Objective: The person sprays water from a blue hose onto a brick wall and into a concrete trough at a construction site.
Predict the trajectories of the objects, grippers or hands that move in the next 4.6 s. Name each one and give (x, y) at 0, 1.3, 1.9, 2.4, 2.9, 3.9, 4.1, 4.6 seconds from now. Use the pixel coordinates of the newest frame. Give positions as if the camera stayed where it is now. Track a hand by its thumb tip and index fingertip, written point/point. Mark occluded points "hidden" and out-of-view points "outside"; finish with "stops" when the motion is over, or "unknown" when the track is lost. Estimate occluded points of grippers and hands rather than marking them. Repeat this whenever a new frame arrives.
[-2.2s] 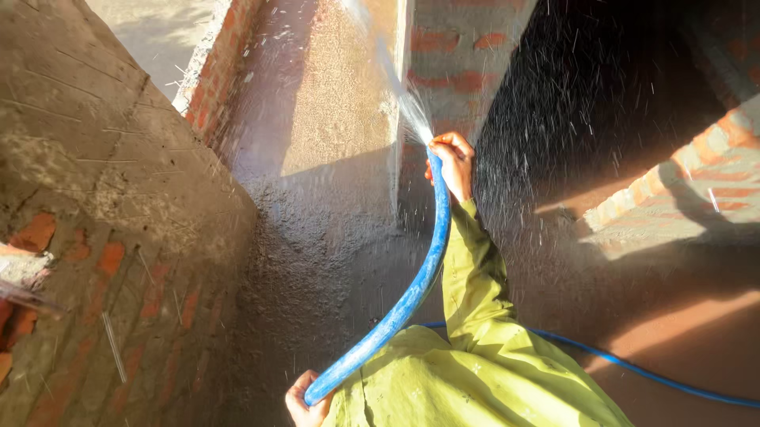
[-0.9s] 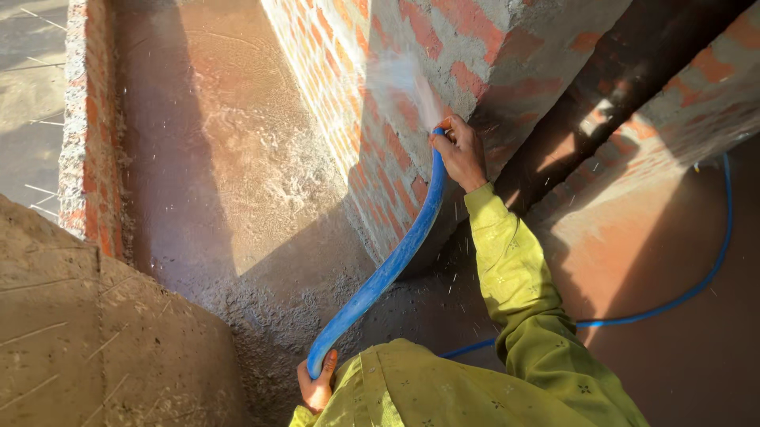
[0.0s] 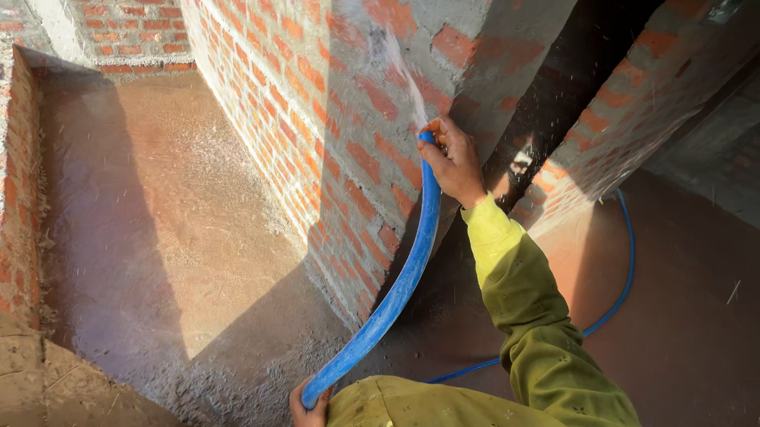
blue hose: (406, 285) (467, 117) (481, 113) (517, 130) (542, 150) (509, 159) (508, 159) (506, 165)
left hand: (332, 378)/(323, 370) (406, 258)/(394, 261) (408, 260)/(390, 268) (437, 280)/(431, 291) (448, 299)/(435, 321) (438, 311)/(427, 331) stops

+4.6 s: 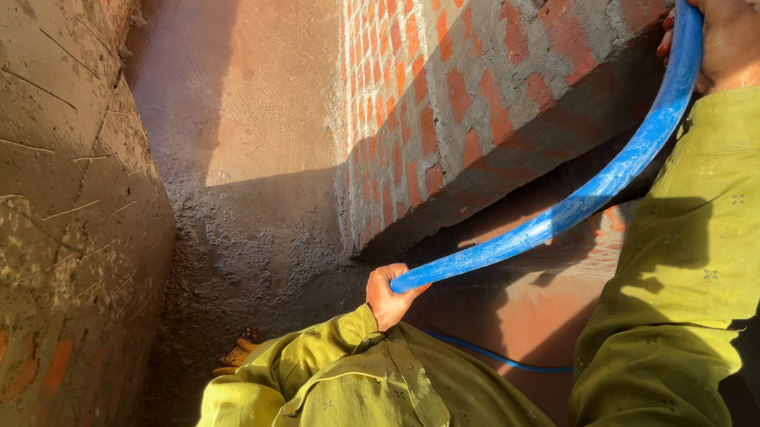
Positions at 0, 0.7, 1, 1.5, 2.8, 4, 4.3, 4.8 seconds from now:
blue hose: (600, 190) (594, 196) (592, 198) (585, 200) (565, 215) (529, 120) (515, 57) (496, 19)
left hand: (428, 282)/(407, 294) (429, 282)/(412, 294) (429, 281)/(412, 291) (431, 280)/(412, 293) (424, 279)/(404, 291) (384, 220)/(377, 222) (387, 175)/(379, 184) (374, 138)/(372, 142)
right hand: (691, 3)/(672, 28) (679, 28)/(663, 47) (678, 34)/(665, 49) (662, 43)/(654, 46) (633, 85)/(635, 82) outside outside outside

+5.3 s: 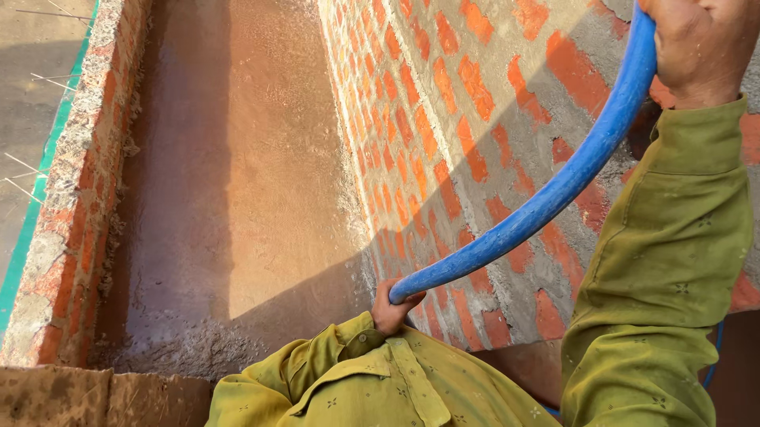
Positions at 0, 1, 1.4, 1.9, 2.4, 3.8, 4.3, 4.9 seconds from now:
blue hose: (570, 180) (580, 197) (585, 203) (586, 202) (593, 206) (611, 222) (605, 221) (596, 221)
left hand: (420, 299)/(405, 286) (425, 298)/(423, 297) (422, 300)/(415, 303) (423, 301)/(417, 304) (426, 305)/(416, 307) (425, 309)/(406, 311) stops
right hand: (659, 15)/(663, 27) (658, 32)/(656, 48) (662, 37)/(657, 52) (662, 42)/(655, 56) (667, 51)/(660, 64) (664, 68)/(659, 76) (654, 70)/(651, 76) (650, 69)/(647, 72)

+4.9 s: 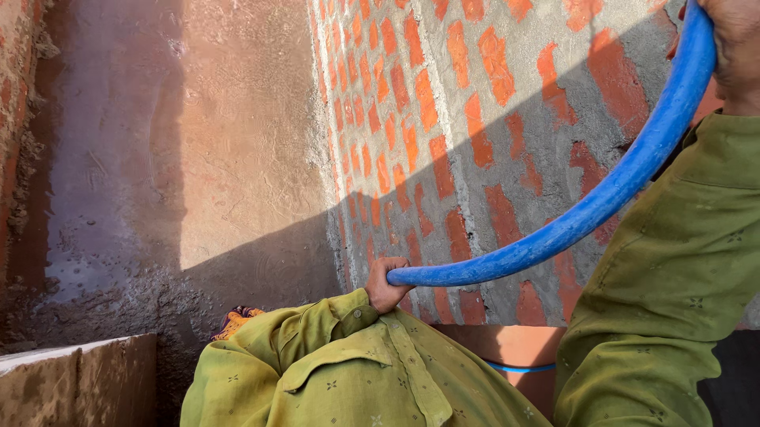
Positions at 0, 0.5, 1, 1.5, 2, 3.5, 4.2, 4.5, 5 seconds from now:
blue hose: (607, 198) (616, 197) (622, 198) (633, 196) (631, 198) (594, 208) (595, 228) (592, 231) (594, 237)
right hand: (697, 25)/(690, 29) (692, 14)/(689, 17) (691, 17)/(687, 17) (690, 22)/(687, 21) (695, 25)/(691, 22) (663, 40)/(668, 30) (661, 75)/(665, 67) (661, 83)/(664, 79) (656, 96)/(661, 90)

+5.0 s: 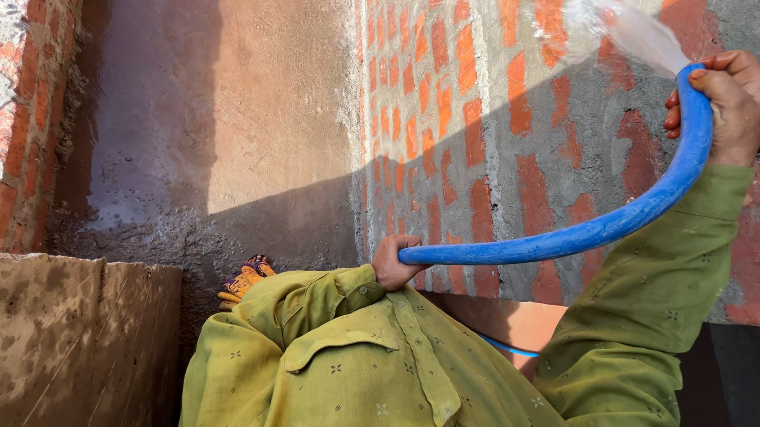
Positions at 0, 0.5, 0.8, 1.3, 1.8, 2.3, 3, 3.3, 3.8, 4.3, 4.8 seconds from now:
blue hose: (613, 225) (614, 224) (621, 236) (641, 288) (637, 212) (651, 84) (634, 38) (635, 34) (631, 23) (640, 8) (646, 4)
left hand: (433, 264)/(410, 266) (431, 263)/(408, 265) (425, 267)/(407, 265) (434, 261)/(410, 257) (443, 215)/(426, 213) (461, 167)/(455, 166) (448, 124)/(442, 131) (448, 118)/(435, 129) (451, 119)/(436, 129) (452, 113)/(445, 123) (453, 111)/(449, 119)
right hand: (700, 81)/(707, 76) (705, 89)/(711, 82) (713, 99)/(718, 90) (747, 97)/(750, 90) (759, 33)/(757, 28) outside outside outside outside outside outside

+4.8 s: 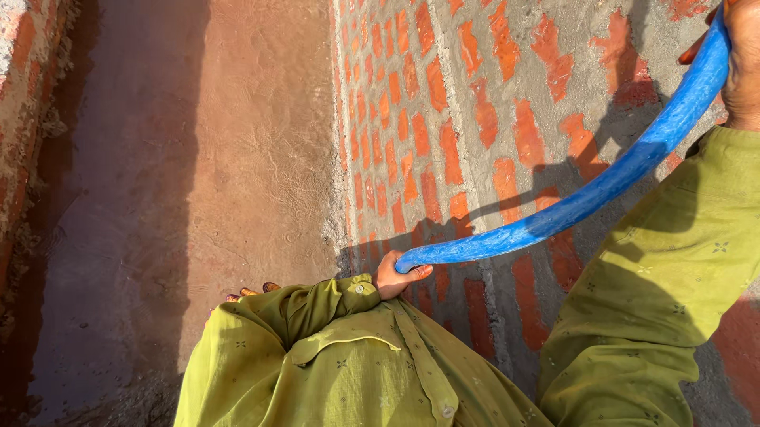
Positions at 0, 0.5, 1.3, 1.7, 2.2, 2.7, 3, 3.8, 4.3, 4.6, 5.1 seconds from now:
blue hose: (603, 189) (601, 185) (608, 178) (606, 175) (606, 173) (612, 173) (606, 173) (610, 175) (608, 183) (610, 188) (609, 194)
right hand: (727, 33)/(714, 38) (724, 20)/(718, 29) (723, 16)/(706, 24) (727, 9)/(704, 16) (728, 7)/(700, 17) (730, 10)/(699, 28) (727, 11)/(695, 29) (720, 18)/(686, 37) (720, 20)/(686, 40) (722, 24)/(685, 46) (724, 33)/(686, 55)

